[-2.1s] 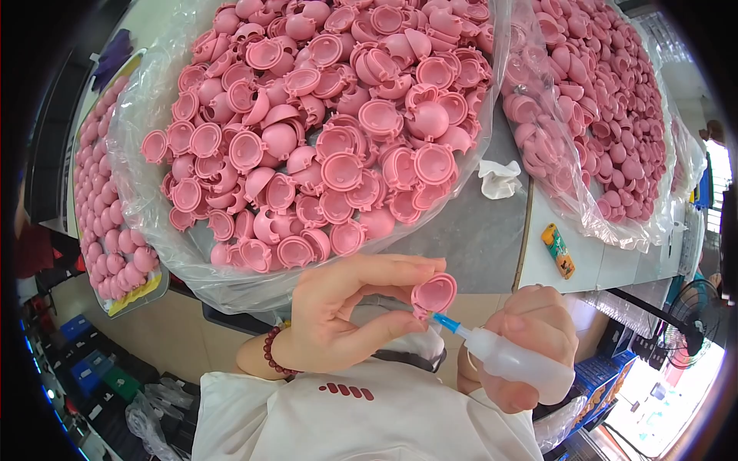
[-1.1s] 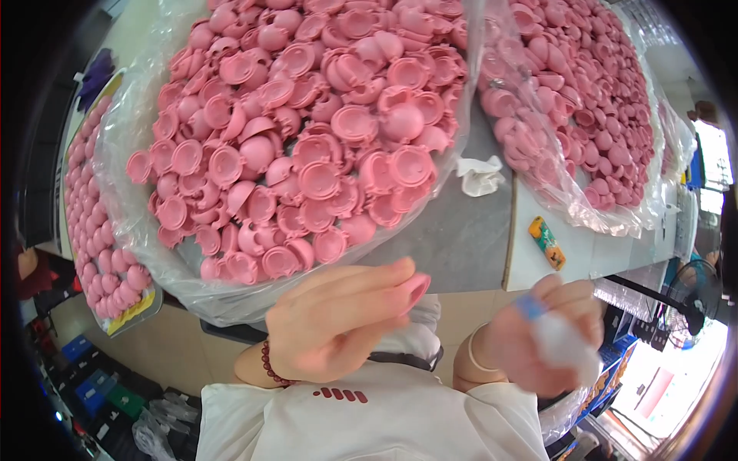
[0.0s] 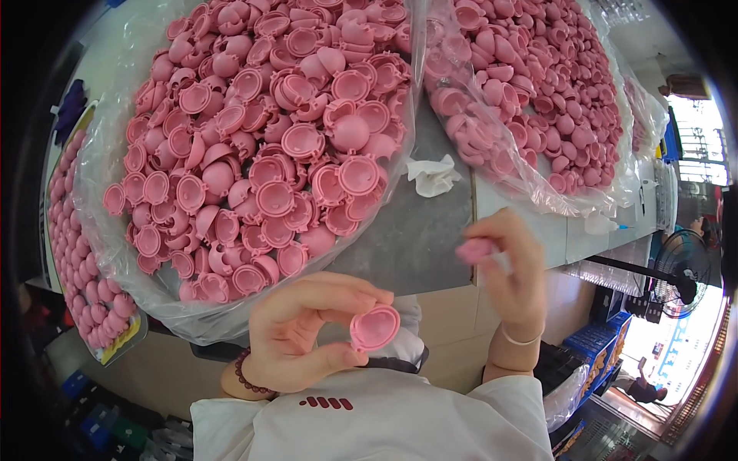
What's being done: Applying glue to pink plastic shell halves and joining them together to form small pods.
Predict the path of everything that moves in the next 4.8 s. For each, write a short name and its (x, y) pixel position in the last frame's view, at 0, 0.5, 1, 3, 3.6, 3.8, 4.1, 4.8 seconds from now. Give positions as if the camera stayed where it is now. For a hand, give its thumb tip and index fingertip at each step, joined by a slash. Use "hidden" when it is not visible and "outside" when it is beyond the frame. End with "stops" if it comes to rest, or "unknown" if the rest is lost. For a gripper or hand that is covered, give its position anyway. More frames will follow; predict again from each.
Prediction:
glue bottle with blue nozzle: (600, 225) (600, 225) (600, 225) (526, 266) (522, 284) (502, 294) (517, 295) (513, 312)
pink rimmed shell half: (375, 327) (376, 302) (385, 311) (266, 404) hidden hidden hidden hidden
pink domed shell half: (476, 250) (425, 242) (400, 308) (275, 405) hidden hidden hidden hidden
pink rimmed shell half: (148, 240) (148, 240) (148, 240) (148, 240) (148, 240) (148, 240) (137, 260) (388, 305)
left hand: (374, 370)/(360, 300) (378, 334)/(362, 279) (379, 331)/(380, 281) (263, 409)/(267, 384) (157, 257)/(133, 249) (158, 245)/(139, 228) (145, 250)/(130, 232) (383, 327)/(387, 275)
right hand: (479, 255)/(477, 236) (436, 261)/(438, 227) (396, 303)/(398, 288) (527, 280)/(532, 231) (527, 303)/(526, 247) (508, 315)/(503, 255) (523, 314)/(519, 255) (510, 363)/(535, 289)

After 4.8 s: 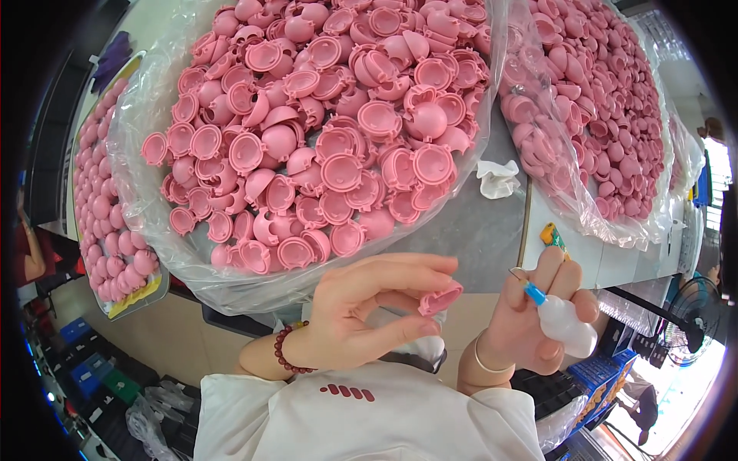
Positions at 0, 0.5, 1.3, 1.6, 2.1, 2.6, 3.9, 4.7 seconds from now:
glue bottle with blue nozzle: (564, 323) (537, 349) (538, 336) (546, 346) (631, 252) (631, 260) stops
pink rimmed shell half: (439, 300) (442, 290) (436, 297) (440, 291) (447, 316) (453, 329) (443, 306) (437, 310)
left hand: (428, 321)/(446, 268) (427, 321)/(430, 266) (422, 325)/(429, 272) (426, 311)/(434, 277) (412, 334)/(453, 280) (441, 362)/(454, 327) (430, 322)/(442, 278) (442, 336)/(452, 281)
right hand: (549, 374)/(586, 303) (540, 406)/(524, 308) (542, 393)/(520, 292) (543, 393)/(549, 304) (625, 250)/(638, 255) (605, 167)/(614, 146) (457, 299)/(469, 282) (559, 293)/(573, 293)

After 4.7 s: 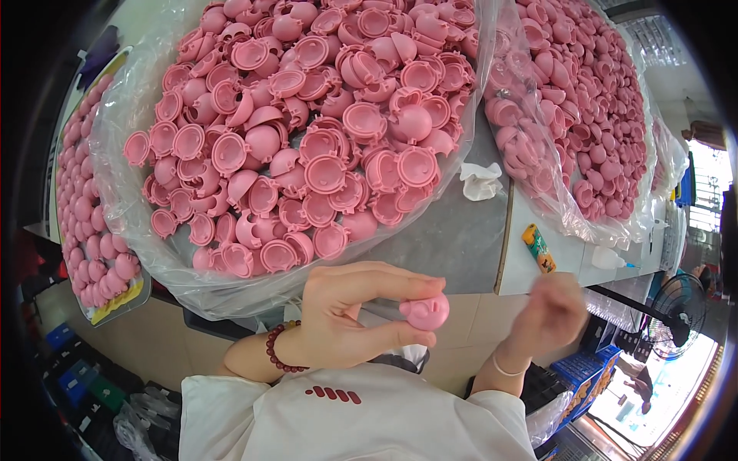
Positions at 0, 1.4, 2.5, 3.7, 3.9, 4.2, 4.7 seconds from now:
glue bottle with blue nozzle: (607, 259) (535, 255) (453, 321) (525, 317) (519, 357) (501, 355) (510, 353)
pink rimmed shell half: (420, 311) (72, 241) hidden hidden hidden hidden hidden
pink domed shell half: (431, 311) (75, 236) hidden hidden hidden hidden hidden
pink rimmed shell half: (164, 222) (164, 222) hidden (375, 292) (403, 301) stops
left hand: (426, 337)/(433, 282) (79, 233)/(63, 223) unknown
right hand: (539, 292)/(554, 291) (535, 266)/(524, 237) (442, 360)/(444, 297) (522, 352)/(516, 290) (515, 404)/(506, 323) (492, 412)/(487, 322) (496, 410)/(498, 315)

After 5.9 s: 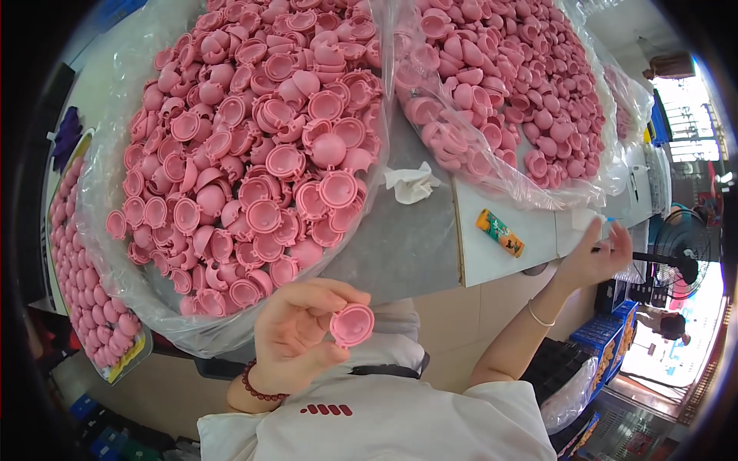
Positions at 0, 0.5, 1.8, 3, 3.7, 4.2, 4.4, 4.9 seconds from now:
glue bottle with blue nozzle: (587, 220) (587, 220) (587, 220) (587, 220) (600, 236) (533, 257) (514, 268) (492, 305)
pink rimmed shell half: (352, 325) (358, 316) (385, 319) (379, 336) (326, 341) (83, 304) hidden hidden
pink domed shell half: hidden (488, 244) (396, 315) (388, 333) (330, 342) (85, 302) hidden hidden
pink rimmed shell half: (181, 281) (181, 281) (181, 281) (181, 281) (181, 281) (181, 281) (181, 281) (140, 309)
left hand: (345, 360)/(337, 306) (345, 341)/(347, 283) (381, 341)/(374, 302) (386, 360)/(380, 316) (322, 374)/(358, 317) (96, 306)/(81, 295) (134, 299)/(118, 289) (169, 311)/(156, 300)
right hand: (595, 212)/(620, 218) (495, 240)/(486, 231) (385, 330)/(402, 304) (433, 344)/(454, 333) (602, 224)/(603, 216) (548, 263)/(535, 216) (524, 281)/(513, 222) (513, 331)/(488, 271)

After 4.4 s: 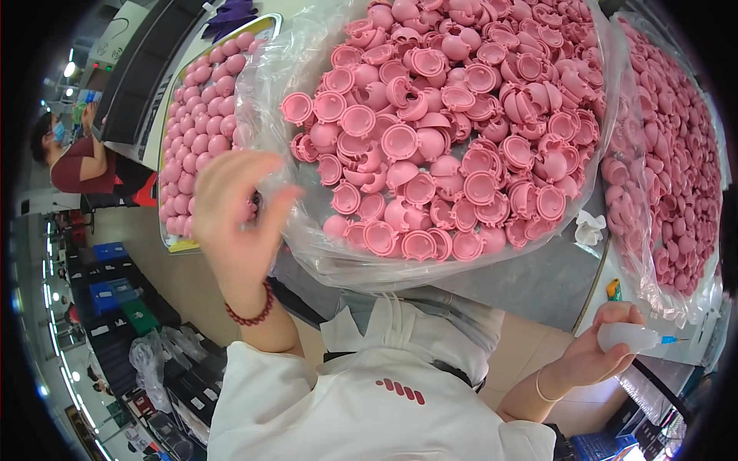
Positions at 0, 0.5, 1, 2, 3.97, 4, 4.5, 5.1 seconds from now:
glue bottle with blue nozzle: (627, 338) (610, 357) (571, 340) (590, 366) (668, 319) stops
pink rimmed shell half: (345, 198) (317, 201) (518, 330) (519, 320) (517, 328) (516, 328) (520, 331) (511, 329)
pink domed shell half: hidden hidden hidden hidden (578, 307) (564, 302) (539, 339) (518, 336)
left hand: (283, 187)/(272, 167) (357, 223)/(341, 203) (498, 359)/(521, 317) (498, 338)/(524, 294) (493, 342)/(524, 301) (495, 343)/(522, 299) (503, 351)/(528, 309) (506, 360)/(531, 308)
right hand: (625, 353)/(635, 303) (605, 387)/(609, 331) (552, 366)/(566, 317) (570, 428)/(586, 338) (584, 310)/(600, 291) (574, 309)/(589, 290) (522, 351)/(550, 319) (504, 346)/(529, 351)

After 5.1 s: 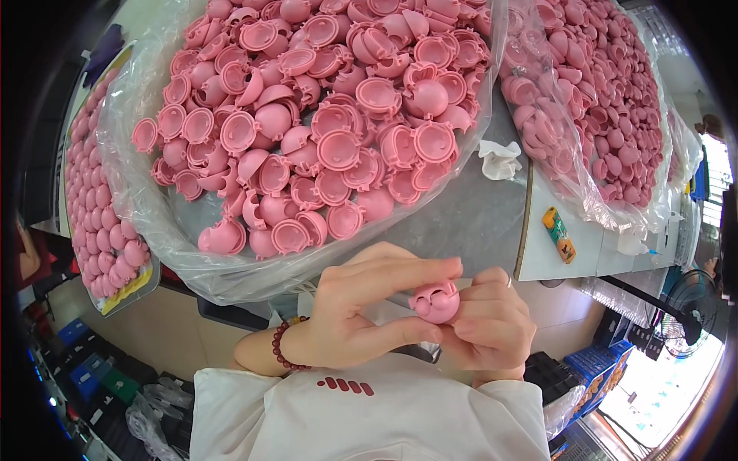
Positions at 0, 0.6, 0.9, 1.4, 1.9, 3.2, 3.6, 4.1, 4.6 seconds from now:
glue bottle with blue nozzle: (631, 245) (631, 245) (631, 245) (632, 238) (585, 245) (477, 314) (548, 296) (519, 356) (520, 348)
pink rimmed shell half: (430, 300) (427, 309) (412, 311) (408, 311) (120, 233) hidden hidden hidden hidden
pink domed shell half: (441, 305) (435, 313) (415, 311) (413, 312) (123, 233) hidden hidden hidden hidden
pink rimmed shell half: hidden hidden hidden hidden hidden (398, 298) (412, 291) (414, 286) (414, 285)
left hand: (435, 336)/(446, 270) (430, 332)/(444, 287) (402, 303)/(439, 289) (382, 322)/(437, 293) (154, 249)/(115, 221) (397, 330)/(396, 271) (397, 324)/(404, 246) (399, 324)/(407, 252) (406, 328)/(400, 255)
right hand: (431, 317)/(458, 321) (424, 329)/(448, 332) (598, 311)/(610, 306) (632, 237)/(632, 238) (584, 260)/(587, 212) (503, 337)/(463, 273) (551, 319)/(538, 245) (526, 422)/(522, 306) (536, 409)/(523, 297)

